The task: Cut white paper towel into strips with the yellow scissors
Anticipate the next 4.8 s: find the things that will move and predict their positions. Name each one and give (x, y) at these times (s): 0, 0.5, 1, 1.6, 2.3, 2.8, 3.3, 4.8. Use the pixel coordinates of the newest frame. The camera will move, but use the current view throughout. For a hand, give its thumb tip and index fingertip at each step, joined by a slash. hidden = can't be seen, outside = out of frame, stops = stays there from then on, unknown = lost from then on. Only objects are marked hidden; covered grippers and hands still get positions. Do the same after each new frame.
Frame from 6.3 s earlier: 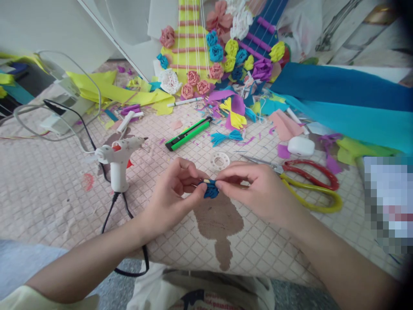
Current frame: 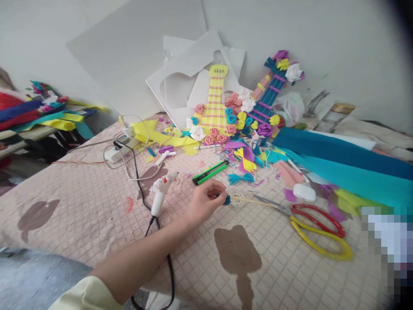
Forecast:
thin wooden stick: (259, 203) (259, 203) (259, 203) (237, 197) (239, 197) (238, 199) (239, 199) (271, 196)
left hand: (229, 195)/(225, 192) (229, 195)/(225, 192) (227, 194)/(225, 191) (229, 192)/(224, 190) (233, 201)/(230, 192) (233, 203)/(234, 197) (233, 203)/(236, 197) (213, 189)/(223, 183)

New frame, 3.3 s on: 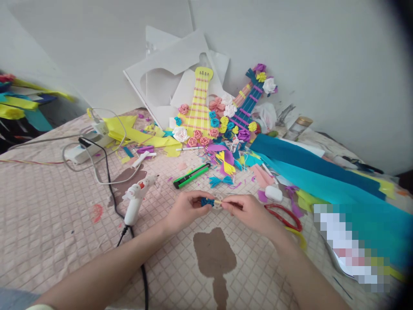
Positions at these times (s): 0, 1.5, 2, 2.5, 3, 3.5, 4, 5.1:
thin wooden stick: (219, 202) (247, 197) stops
left hand: (213, 208)/(215, 201) (194, 194)/(204, 188) (198, 196)/(206, 191) (204, 199)/(208, 194) (206, 201)/(209, 192) (205, 203)/(210, 196) (206, 207)/(214, 199) (209, 209)/(215, 202)

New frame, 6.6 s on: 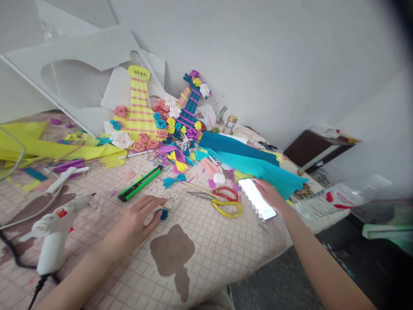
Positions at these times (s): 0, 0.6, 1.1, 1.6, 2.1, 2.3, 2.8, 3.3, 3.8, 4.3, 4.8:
right hand: (256, 184)/(250, 180) (257, 184)/(251, 179) (256, 185)/(250, 180) (255, 185)/(249, 180) (267, 202)/(264, 197) (267, 207)/(265, 199) (266, 206)/(265, 199) (268, 204)/(265, 199) (269, 211)/(265, 199) (269, 214)/(264, 199) (272, 209)/(267, 200)

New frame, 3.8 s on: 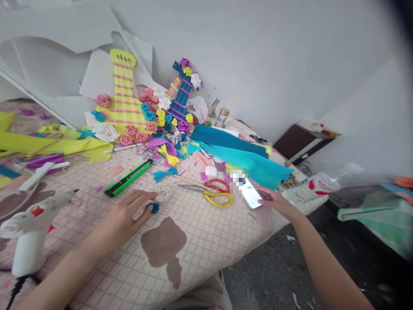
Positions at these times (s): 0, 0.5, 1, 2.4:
small white paper flower: (163, 195) (163, 195) (163, 195) (158, 185)
left hand: (152, 207)/(159, 198) (152, 208)/(158, 199) (151, 208)/(158, 198) (146, 209)/(150, 199)
right hand: (258, 200)/(254, 189) (257, 203)/(254, 189) (261, 199)/(256, 190) (163, 194)/(159, 181)

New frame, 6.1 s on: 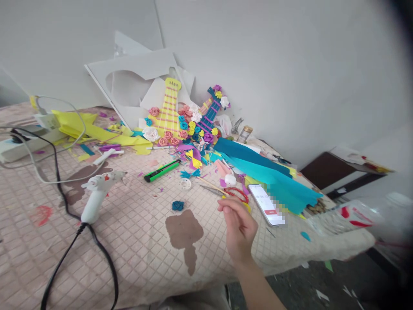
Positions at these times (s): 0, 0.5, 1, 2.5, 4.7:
dark blue paper flower: (177, 206) (177, 206) (174, 180) (184, 182) hidden
white hot glue gun: (99, 189) (99, 189) (99, 189) (99, 189) (154, 167)
right hand: (226, 207)/(218, 206) (180, 215)/(178, 199) (177, 182)/(172, 182) (186, 183)/(184, 193) (134, 188)/(136, 184)

